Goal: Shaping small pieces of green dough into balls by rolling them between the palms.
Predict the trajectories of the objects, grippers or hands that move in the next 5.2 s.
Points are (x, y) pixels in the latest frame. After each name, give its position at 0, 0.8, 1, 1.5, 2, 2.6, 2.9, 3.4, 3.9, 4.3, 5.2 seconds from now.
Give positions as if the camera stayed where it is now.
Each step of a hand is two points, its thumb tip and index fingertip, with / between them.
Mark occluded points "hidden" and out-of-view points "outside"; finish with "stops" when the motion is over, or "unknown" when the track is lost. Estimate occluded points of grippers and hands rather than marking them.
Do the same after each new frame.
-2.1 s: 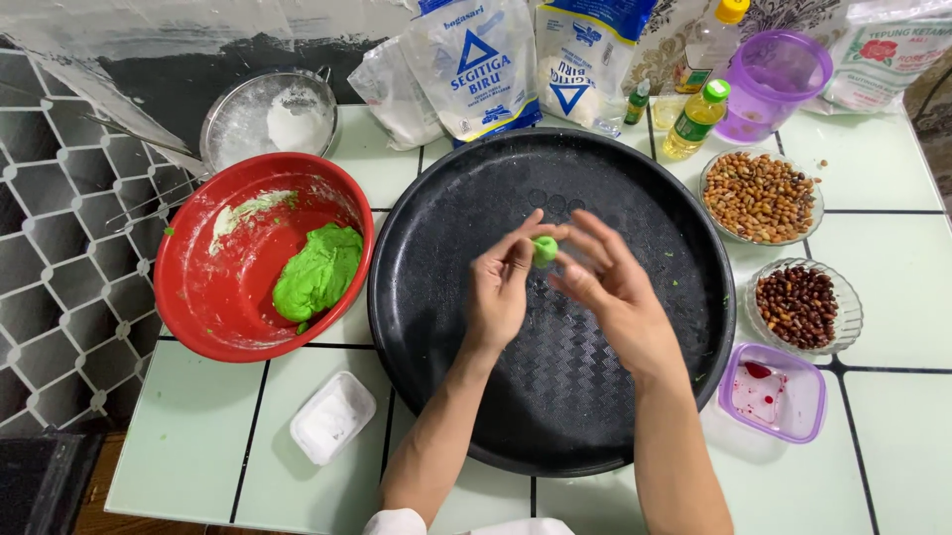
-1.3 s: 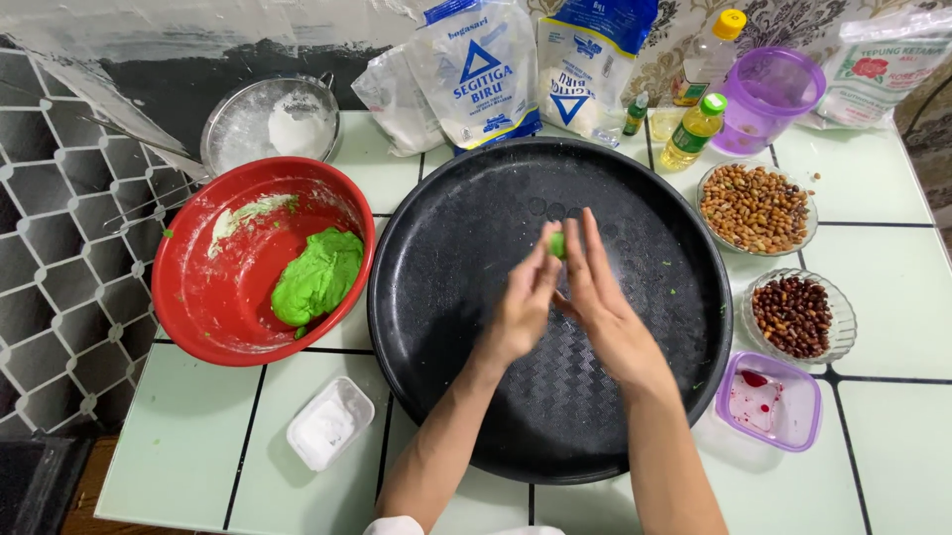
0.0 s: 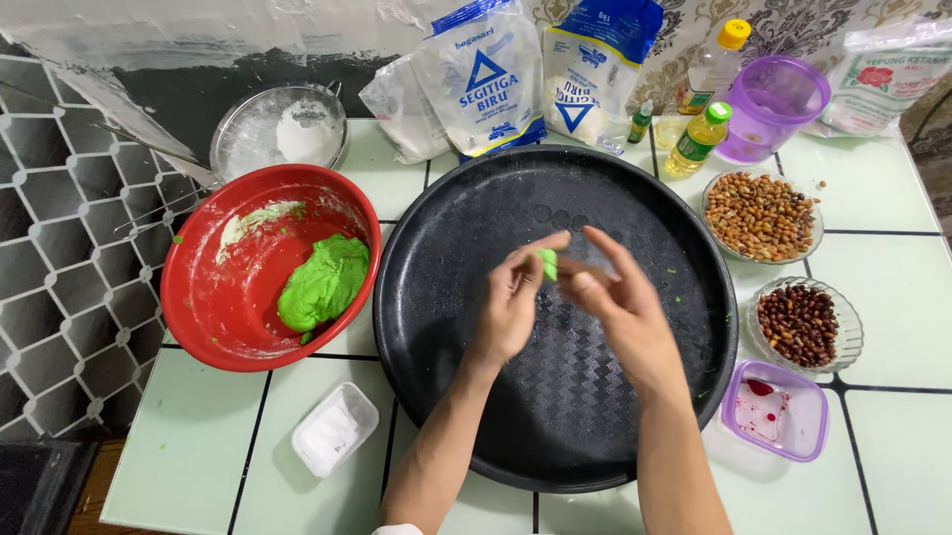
small piece of green dough: (547, 263) (564, 255) (539, 256) (570, 284) (572, 268) (577, 284) (579, 270) (556, 265) (577, 288) (546, 256) (577, 287)
left hand: (538, 255)/(566, 240) (561, 267)/(557, 235) (538, 253)/(552, 230) (583, 287)/(595, 243) (577, 279)/(570, 234) (598, 296)/(591, 235) (564, 270)/(582, 244) (551, 262)/(565, 236) (563, 266)/(576, 253) (541, 255)/(551, 229) (581, 284)/(598, 260)
right hand: (577, 280)/(585, 226) (573, 284)/(573, 226) (594, 274)/(592, 231) (574, 296)/(592, 238) (611, 284)/(596, 215) (574, 292)/(600, 225) (610, 270)/(611, 228) (575, 293)/(594, 227) (590, 283)/(602, 227) (613, 280)/(599, 238) (579, 296)/(592, 237)

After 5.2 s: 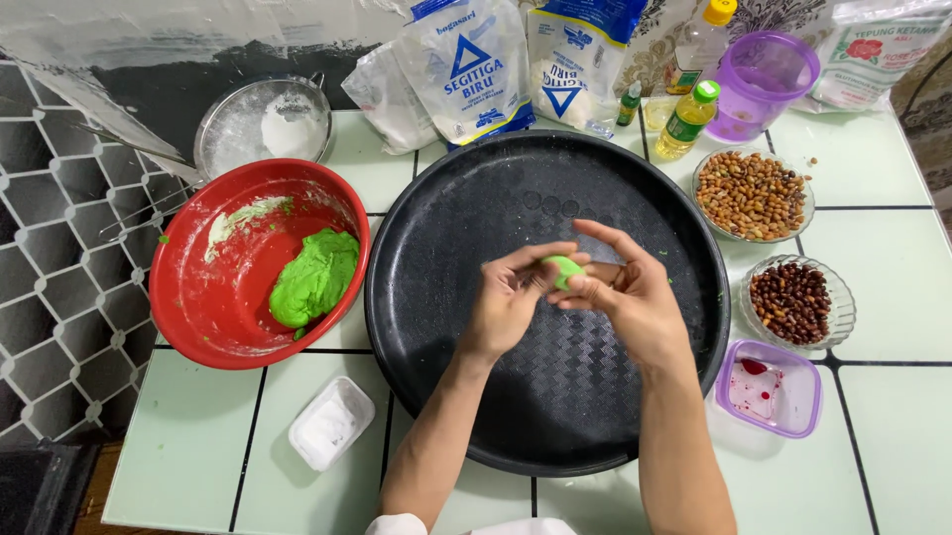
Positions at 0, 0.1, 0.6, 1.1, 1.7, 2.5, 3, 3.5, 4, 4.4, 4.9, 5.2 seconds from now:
small piece of green dough: (564, 272) (566, 258) (540, 251) (567, 268) (548, 253) (527, 240) (564, 266) (566, 264) (568, 261) (577, 242) (560, 267) (560, 271)
left hand: (567, 269)/(583, 244) (548, 251)/(571, 228) (531, 243)/(555, 228) (563, 256)/(584, 242) (528, 248)/(538, 206) (526, 240)/(550, 219) (568, 272)/(576, 233) (546, 229)/(563, 241) (565, 268)/(538, 197) (560, 261)/(571, 225) (526, 256)/(540, 201) (574, 279)/(581, 252)
right hand: (567, 281)/(578, 221) (586, 257)/(594, 210) (579, 259)/(585, 208) (561, 279)/(577, 211) (567, 267)/(571, 213) (573, 275)/(552, 227) (555, 282)/(582, 212) (560, 274)/(536, 225) (551, 276)/(571, 211) (591, 252)/(608, 204) (544, 281)/(557, 219) (553, 286)/(571, 218)

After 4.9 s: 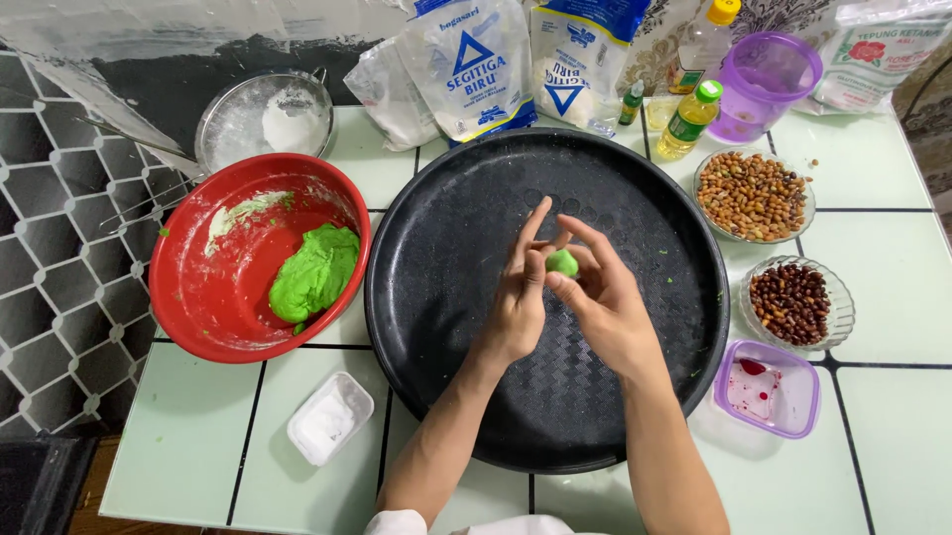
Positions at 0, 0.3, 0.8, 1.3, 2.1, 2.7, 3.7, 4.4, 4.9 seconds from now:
small piece of green dough: (562, 263) (562, 268) (518, 233) (562, 265) (564, 260) (577, 242) (578, 249) (562, 266) (564, 264)
left hand: (529, 252)/(543, 197) (576, 275)/(584, 249) (519, 234)/(532, 213) (576, 275)/(584, 248) (543, 278)/(565, 218) (574, 259)/(584, 234) (563, 265)/(579, 225) (575, 270)/(570, 214) (531, 235)/(552, 252)
right hand: (546, 277)/(559, 216) (555, 283)/(573, 215) (607, 248)/(591, 210) (562, 285)/(579, 217) (560, 276)/(566, 220) (574, 252)/(583, 201) (598, 250)/(597, 202) (561, 284)/(580, 213) (552, 274)/(540, 217)

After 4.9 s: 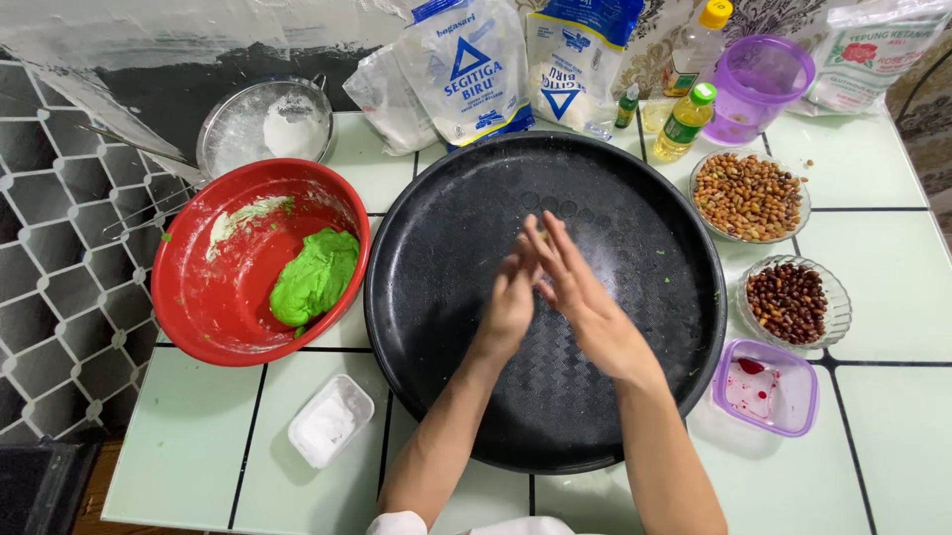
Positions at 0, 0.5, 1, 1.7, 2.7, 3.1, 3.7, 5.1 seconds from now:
small piece of green dough: (560, 264) (562, 263) (554, 261) (543, 259) (563, 268) (563, 245) (557, 256) (578, 239)
left hand: (528, 236)/(549, 253) (556, 255)/(538, 196) (568, 274)/(566, 251) (552, 256)/(554, 209) (570, 273)/(530, 198) (549, 254)/(563, 218) (546, 256)/(519, 194) (564, 264)/(571, 224)
right hand: (548, 273)/(536, 217) (546, 281)/(571, 212) (562, 260)/(575, 205) (543, 282)/(563, 215) (545, 274)/(579, 203) (605, 242)/(585, 205) (536, 271)/(562, 203) (601, 241)/(586, 221)

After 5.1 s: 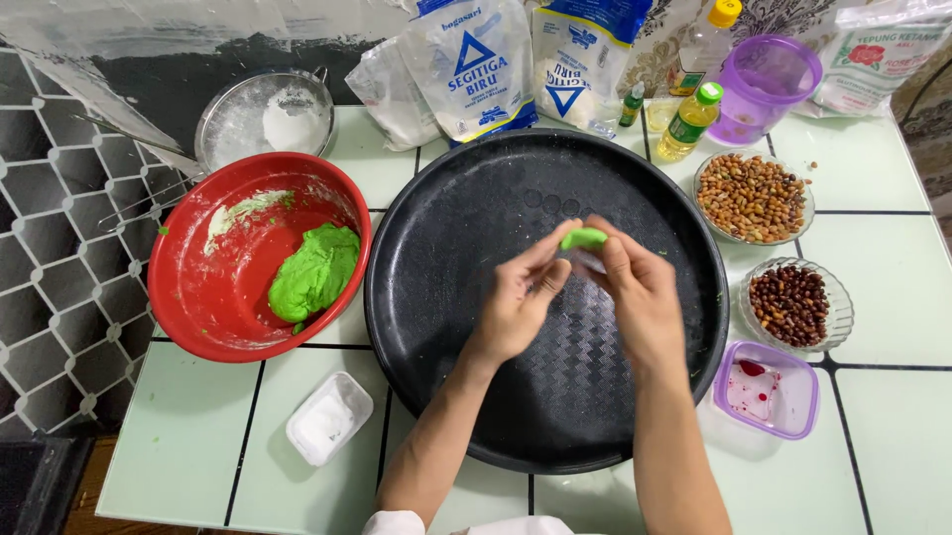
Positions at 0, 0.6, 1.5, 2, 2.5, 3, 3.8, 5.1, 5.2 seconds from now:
small piece of green dough: (583, 239) (552, 268) (558, 255) (572, 246) (541, 253) (556, 254) (557, 254) (558, 261) (561, 245)
left hand: (570, 264)/(577, 224) (572, 270)/(562, 202) (548, 251)/(571, 231) (548, 249)/(570, 219) (521, 235)/(549, 215) (545, 248)/(555, 229) (569, 265)/(547, 199) (553, 252)/(569, 230) (543, 247)/(563, 213)
right hand: (607, 241)/(592, 220) (549, 274)/(549, 256) (555, 272)/(573, 211) (599, 247)/(601, 206) (547, 271)/(562, 214) (569, 264)/(589, 208) (561, 265)/(590, 207) (559, 271)/(582, 213) (579, 253)/(591, 205)

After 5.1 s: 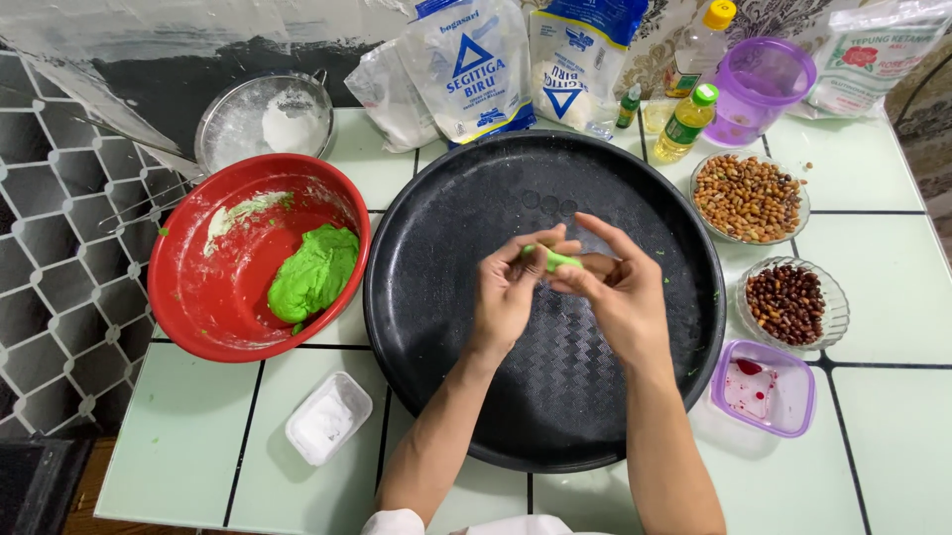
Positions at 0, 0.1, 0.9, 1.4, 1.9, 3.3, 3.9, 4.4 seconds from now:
small piece of green dough: (556, 260) (559, 244) (561, 259) (572, 244) (547, 250) (561, 258) (519, 238) (570, 265)
left hand: (551, 251)/(567, 230) (542, 246)/(561, 213) (556, 253)/(537, 195) (552, 256)/(566, 221) (547, 246)/(569, 233) (564, 257)/(544, 202) (521, 240)/(531, 218) (579, 270)/(588, 242)
right hand: (557, 270)/(580, 213) (577, 252)/(589, 204) (548, 267)/(575, 203) (587, 244)/(581, 209) (562, 269)/(573, 212) (546, 267)/(567, 203) (597, 254)/(580, 210) (562, 276)/(578, 215)

